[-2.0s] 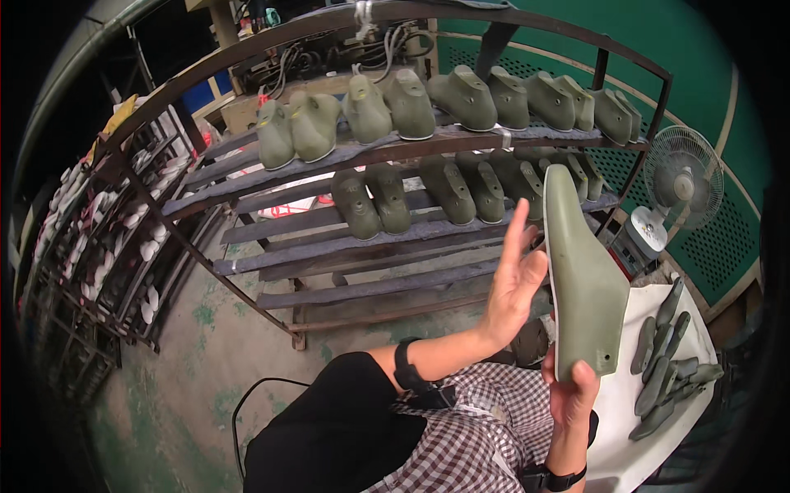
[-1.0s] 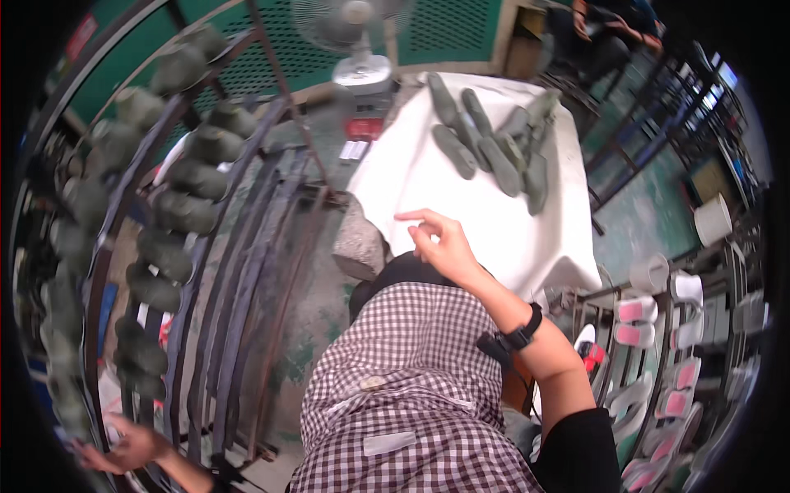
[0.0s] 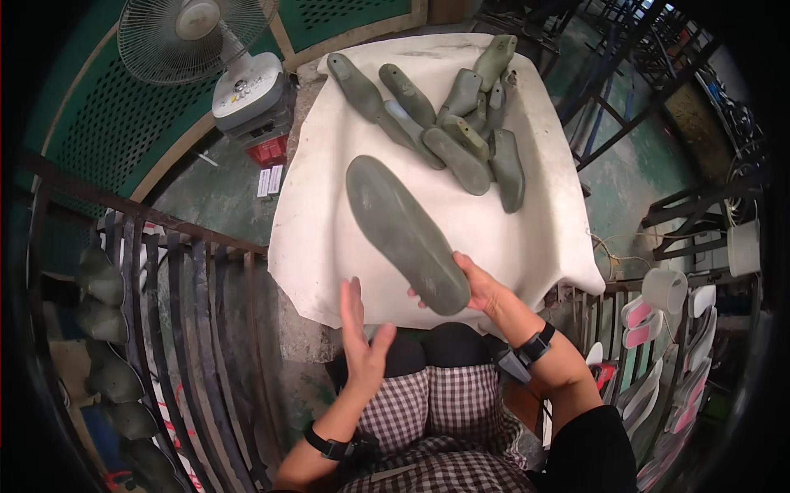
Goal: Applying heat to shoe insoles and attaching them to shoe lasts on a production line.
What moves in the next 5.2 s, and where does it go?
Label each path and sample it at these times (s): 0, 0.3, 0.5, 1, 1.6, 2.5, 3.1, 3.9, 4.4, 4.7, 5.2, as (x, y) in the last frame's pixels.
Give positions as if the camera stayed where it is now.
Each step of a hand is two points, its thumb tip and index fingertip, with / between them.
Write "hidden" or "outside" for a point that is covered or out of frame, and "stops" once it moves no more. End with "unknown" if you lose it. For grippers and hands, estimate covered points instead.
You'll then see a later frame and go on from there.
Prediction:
green shoe last: (406, 234) (424, 403) (424, 411) (427, 399) (418, 417) (406, 424) (414, 439) (413, 449) (418, 431) (402, 450) (416, 436)
white insole: hidden (697, 270) (697, 270) (699, 263) (440, 399) (429, 401) (432, 410) (428, 412) (436, 405) (421, 420) (435, 408)
red pneumatic staple gun: (604, 373) (604, 373) (604, 373) (604, 373) (604, 373) (604, 373) (604, 373) (604, 373) (600, 362) (606, 366) (482, 406)
left hand: (389, 320)/(349, 281) (387, 364)/(416, 337) (412, 378)/(415, 356) (416, 367)/(408, 327) (426, 363)/(413, 316) (425, 389)/(401, 339) (429, 371)/(439, 362) (434, 419)/(437, 369) (440, 407)/(440, 351) (428, 423)/(421, 367) (439, 410)/(438, 352)
right hand: (457, 248)/(409, 259) (540, 317)/(556, 280) (690, 270)/(706, 267) (692, 250)/(699, 251) (431, 452)/(438, 419) (416, 438)/(438, 407) (444, 463)/(439, 436) (438, 457)/(433, 442) (589, 375)/(608, 364) (590, 372)/(600, 365) (488, 408)/(487, 389)

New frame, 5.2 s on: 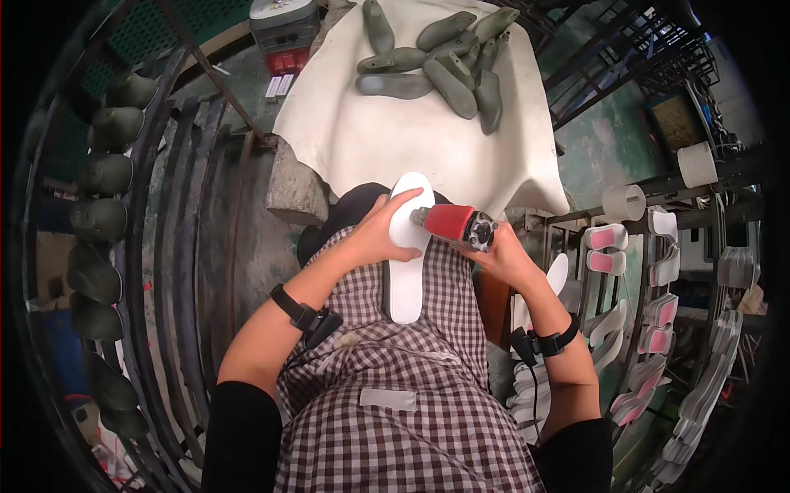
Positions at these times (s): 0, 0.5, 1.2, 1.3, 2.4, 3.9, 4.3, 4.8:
green shoe last: (386, 277) (385, 276) (304, 227) (141, 334) hidden hidden hidden hidden
white insole: (409, 246) (407, 246) (276, 257) (146, 360) hidden hidden hidden hidden
red pneumatic staple gun: (457, 224) (481, 302) hidden hidden (558, 313) stops
green shoe last with blue toe: (394, 85) (394, 85) (394, 85) (394, 85) (394, 85) (431, 170) (452, 115) (452, 112)
left hand: (412, 255)/(418, 189) (412, 251)/(414, 186) (209, 285)/(160, 229) (141, 454)/(87, 410) (132, 316)/(89, 326) (362, 139)/(358, 120) (391, 214)/(374, 175) (342, 168)/(322, 137)
right hand: (461, 248)/(461, 226) (488, 308)/(488, 288) (441, 266)/(388, 245) (274, 401)/(206, 341) (444, 133)/(445, 120) (444, 140)/(422, 121) (456, 123)/(443, 81) (362, 48)/(384, 33)

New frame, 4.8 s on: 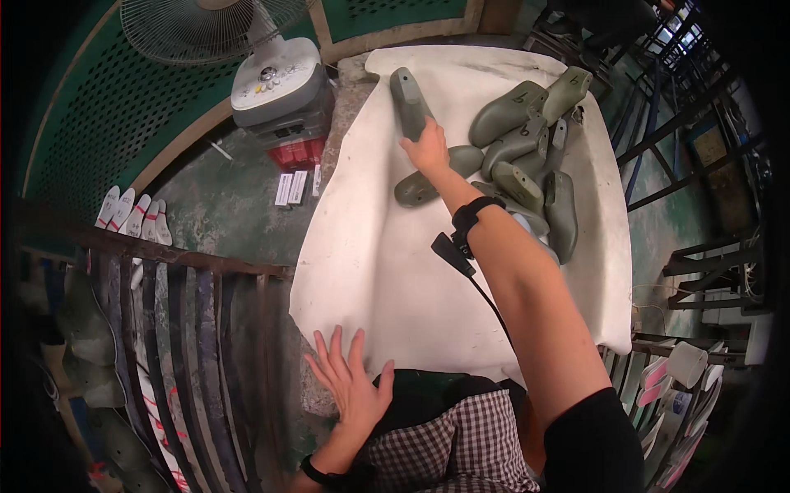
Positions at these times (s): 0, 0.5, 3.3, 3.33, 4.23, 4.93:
green shoe last: (411, 106) (413, 149) stops
green shoe last: (507, 113) (507, 113) (410, 345) (411, 341) (404, 373) (433, 391)
white insole: hidden hidden (707, 428) (707, 428) (707, 428) (720, 398)
left hand: (391, 371)/(362, 337) (359, 340)/(325, 301) (453, 396)/(462, 382) (456, 393)/(465, 380) (455, 433)/(444, 381) (482, 458)/(467, 406)
right hand: (399, 144)/(428, 116) (480, 167)/(498, 147) (528, 468)/(552, 442) (531, 461)/(553, 439) (701, 426)/(711, 424) (706, 400)/(716, 392)

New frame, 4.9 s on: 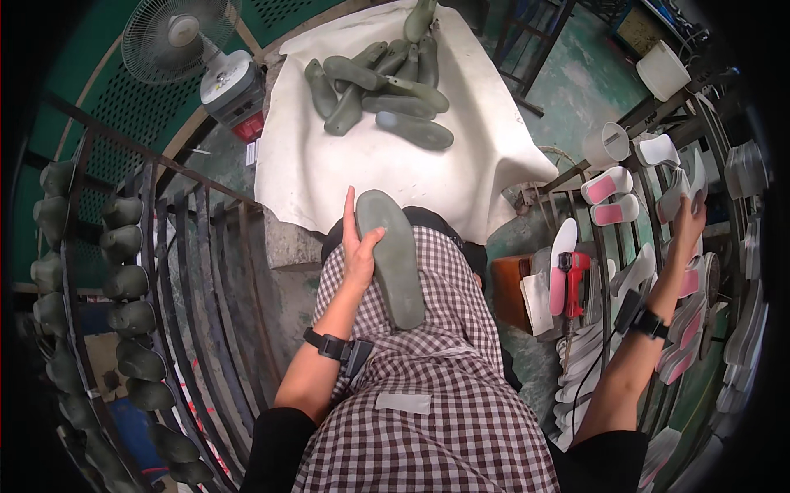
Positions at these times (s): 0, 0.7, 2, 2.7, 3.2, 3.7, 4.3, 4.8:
red pneumatic staple gun: (575, 281) (575, 281) (575, 281) (575, 281) (575, 281) (575, 281) (575, 281) (592, 264)
green shoe last: (391, 256) (388, 262) (384, 257) (381, 290) (387, 288) stops
white insole: (697, 182) (684, 170) (678, 192) stops
left hand: (382, 230)/(357, 189) (371, 223)/(349, 191) (362, 215)/(347, 188) (372, 233)/(354, 197) (396, 242)/(390, 213) (389, 227)/(394, 220) (407, 275)/(397, 222) (408, 277)/(394, 217)
right hand: (684, 193)/(695, 188) (654, 177)/(680, 175) unknown

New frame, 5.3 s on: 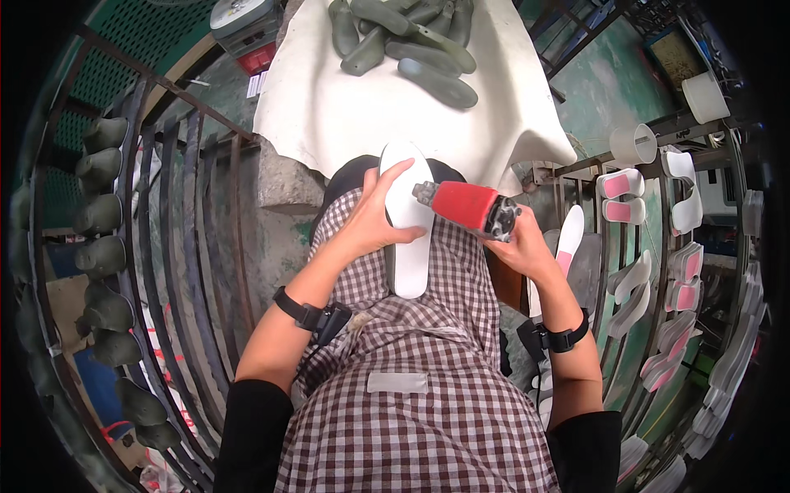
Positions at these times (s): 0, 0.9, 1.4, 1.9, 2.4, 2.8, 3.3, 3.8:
red pneumatic staple gun: (469, 207) (589, 268) (591, 272) hidden hidden hidden hidden hidden
green shoe last: (390, 253) (391, 251) (351, 188) (304, 83) (257, 96) hidden hidden hidden
white insole: (409, 219) (402, 210) (319, 209) hidden hidden hidden hidden hidden
metal rack of shoe lasts: (136, 265) (136, 265) (136, 265) (136, 265) (136, 265) (136, 265) (92, 378) (80, 399)
left hand: (418, 234)/(410, 160) (399, 188)/(377, 148) (269, 196)/(225, 163) (299, 203)/(276, 195) (259, 267)/(249, 263) unknown
right hand: (479, 233)/(474, 205) (591, 263)/(600, 251) (393, 204)/(336, 215) (314, 117)/(326, 79) (254, 41)/(251, 42) unknown

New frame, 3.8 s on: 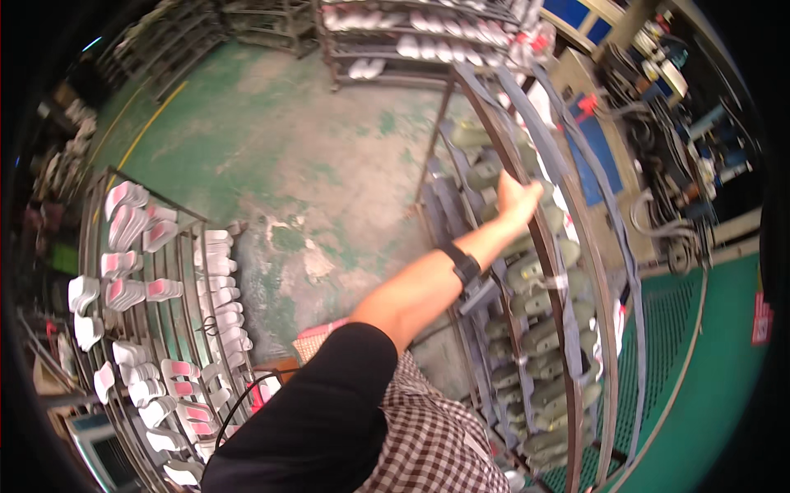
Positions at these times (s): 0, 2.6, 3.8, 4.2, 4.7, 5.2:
metal rack of shoe lasts: (537, 283) (276, 71) (259, 93) (254, 99) (257, 74) (246, 72)
left hand: (535, 182)/(520, 169) (206, 50)/(198, 63) (185, 60)/(179, 69) (175, 56)/(172, 61) (179, 44)/(173, 55) (182, 47)/(176, 57)
right hand: (591, 489)/(595, 490) (385, 31)/(397, 32) (383, 42)/(399, 41) (383, 43)/(396, 41) (361, 30)/(370, 33) (350, 28)/(362, 30)

